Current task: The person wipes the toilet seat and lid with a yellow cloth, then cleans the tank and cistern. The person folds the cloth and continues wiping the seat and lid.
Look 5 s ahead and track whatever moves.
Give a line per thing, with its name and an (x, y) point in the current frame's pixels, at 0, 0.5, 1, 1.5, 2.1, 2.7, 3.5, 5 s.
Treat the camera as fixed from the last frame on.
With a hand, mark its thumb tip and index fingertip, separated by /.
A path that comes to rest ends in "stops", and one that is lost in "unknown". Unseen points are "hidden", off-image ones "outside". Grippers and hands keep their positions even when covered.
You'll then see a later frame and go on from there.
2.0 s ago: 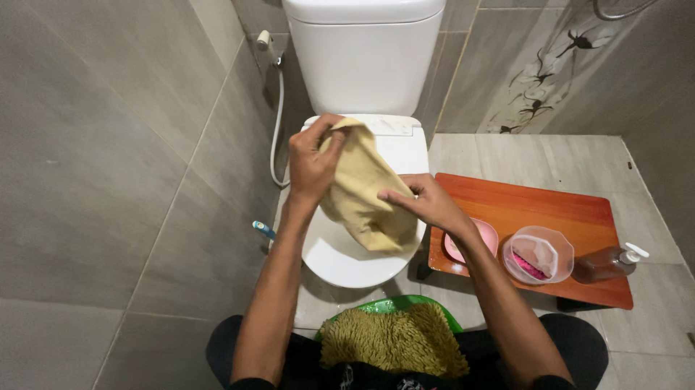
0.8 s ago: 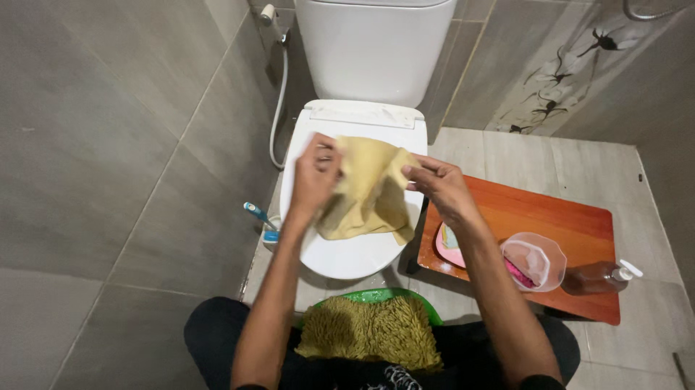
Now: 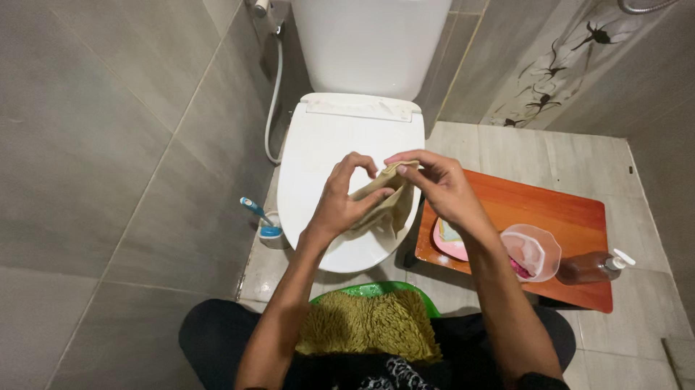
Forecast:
yellow cloth: (389, 202) (395, 220) (385, 206) (349, 203) (364, 160) (352, 198) (350, 208) (350, 208)
left hand: (389, 194)/(373, 173) (379, 206)/(363, 176) (363, 203)/(358, 198) (352, 188)/(343, 157) (320, 166)/(324, 148) (324, 243)/(327, 234) (320, 238)/(320, 230) (348, 206)/(345, 185)
right hand: (401, 172)/(390, 166) (395, 169)/(379, 158) (400, 162)/(391, 151) (384, 183)/(380, 158) (405, 157)/(400, 151) (386, 240)/(378, 235) (383, 220)/(382, 221) (361, 211)/(365, 186)

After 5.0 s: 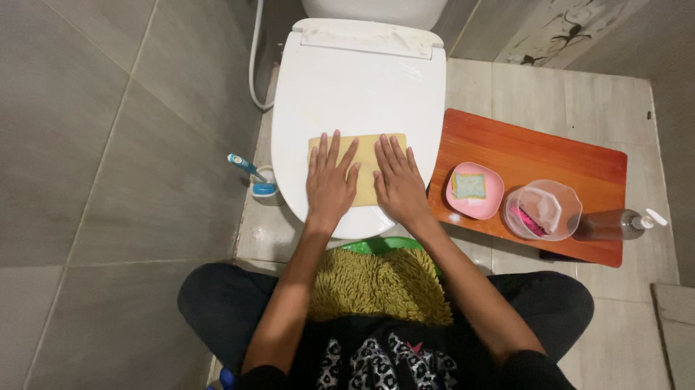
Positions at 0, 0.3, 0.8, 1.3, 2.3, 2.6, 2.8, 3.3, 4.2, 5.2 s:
yellow cloth: (362, 168) (361, 168) (364, 155) (319, 137) (343, 158) (340, 172) (344, 177) (344, 174) (303, 141) (324, 178)
left hand: (359, 165)/(355, 140) (379, 205)/(378, 167) (346, 170)/(357, 153) (303, 122)/(313, 120) (323, 156)/(312, 148) (311, 147)/(309, 136) (322, 163)/(312, 139) (324, 187)/(314, 133) (291, 160)/(306, 125) (315, 192)/(324, 165)
right hand: (376, 172)/(379, 141) (376, 205)/(381, 164) (381, 160)/(387, 141) (367, 152)/(365, 146) (367, 167)/(371, 154) (364, 158)/(368, 153) (364, 160)/(370, 157) (361, 180)/(374, 151) (365, 183)/(366, 171) (360, 184)/(357, 169)

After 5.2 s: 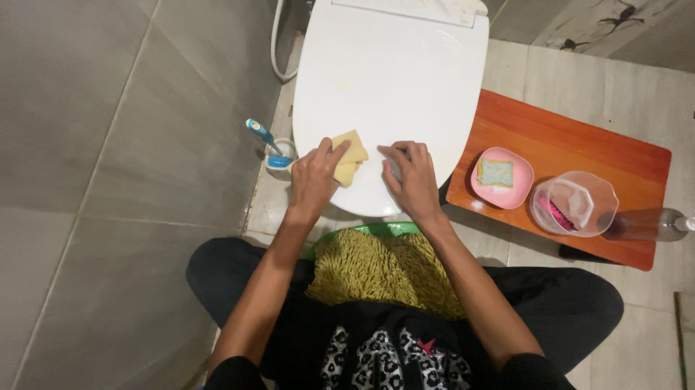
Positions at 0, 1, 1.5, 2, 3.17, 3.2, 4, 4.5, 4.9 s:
yellow cloth: (345, 157) (340, 149) (353, 162) (322, 82) (355, 187) (351, 180) (363, 174) (394, 179) (424, 173)
left hand: (334, 171)/(346, 143) (338, 160)/(347, 131) (346, 171)/(353, 142) (315, 90)/(331, 63) (349, 191)/(371, 175) (344, 187)/(367, 168) (359, 187)/(376, 162) (386, 192)/(408, 168) (415, 165)/(441, 160)
right hand: (383, 166)/(382, 150) (394, 160)/(391, 152) (386, 161)/(383, 145) (385, 160)/(382, 146) (404, 163)/(395, 153) (405, 163)/(395, 153) (414, 162)/(407, 151) (447, 162)/(451, 148) (476, 153)/(474, 139)

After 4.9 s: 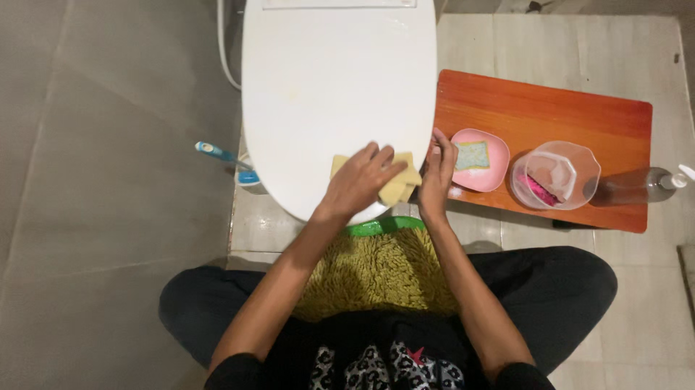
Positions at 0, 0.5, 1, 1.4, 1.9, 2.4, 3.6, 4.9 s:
yellow cloth: (389, 177) (409, 105) (401, 183) (346, 209) (274, 168) (297, 183) (387, 124) (409, 133)
left hand: (379, 169)/(403, 161) (403, 111)/(424, 90) (399, 194)/(422, 176) (341, 226)/(363, 201) (282, 180)/(269, 150) (302, 197)/(306, 160) (388, 122)/(404, 102) (400, 145)/(428, 120)
right hand: (438, 148)/(434, 132) (440, 146)/(434, 130) (452, 150)/(445, 136) (391, 168)/(389, 149) (344, 182)/(341, 172) (381, 173)/(369, 159) (415, 138)/(428, 107) (417, 154)/(438, 131)

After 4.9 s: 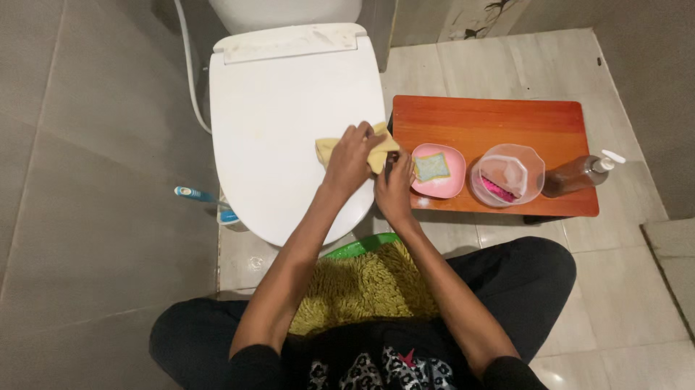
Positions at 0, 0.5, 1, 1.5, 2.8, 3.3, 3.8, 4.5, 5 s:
yellow cloth: (369, 149) (367, 157) (366, 132) (366, 100) (340, 225) (277, 210) (270, 179) (283, 205) (260, 161)
left hand: (363, 161)/(383, 136) (353, 181)/(371, 146) (349, 142)/(370, 119) (351, 114)/(369, 83) (340, 234)/(347, 213) (269, 210)/(274, 193) (258, 193)/(254, 170) (281, 225)/(283, 193) (251, 180)/(243, 148)
right hand: (381, 168)/(396, 144) (375, 177)/(375, 143) (381, 148)/(374, 117) (383, 112)/(372, 81) (363, 182)/(355, 167) (315, 202)/(305, 191) (328, 196)/(324, 188) (309, 192)/(301, 171) (312, 174)/(312, 150)

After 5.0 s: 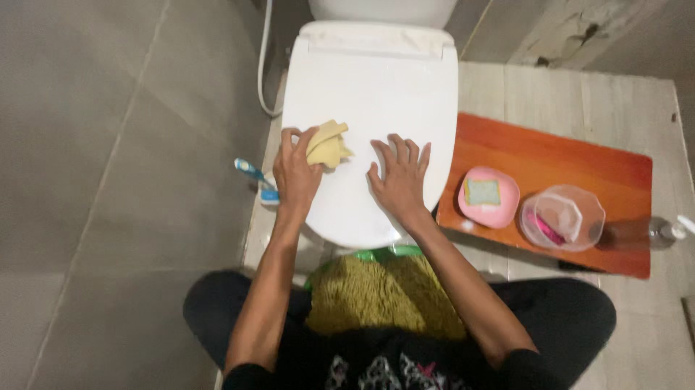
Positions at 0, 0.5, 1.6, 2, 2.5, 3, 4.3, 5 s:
yellow cloth: (327, 145) (293, 45) outside outside outside outside outside outside
left hand: (313, 161)/(315, 129) (304, 60)/(276, 40) (331, 13)/outside outside outside outside outside outside
right hand: (372, 168)/(377, 145) (376, 91)/(376, 59) (374, 70)/(379, 34) (372, 69)/(377, 33) (373, 67)/(378, 31) (372, 65)/(378, 29) outside outside

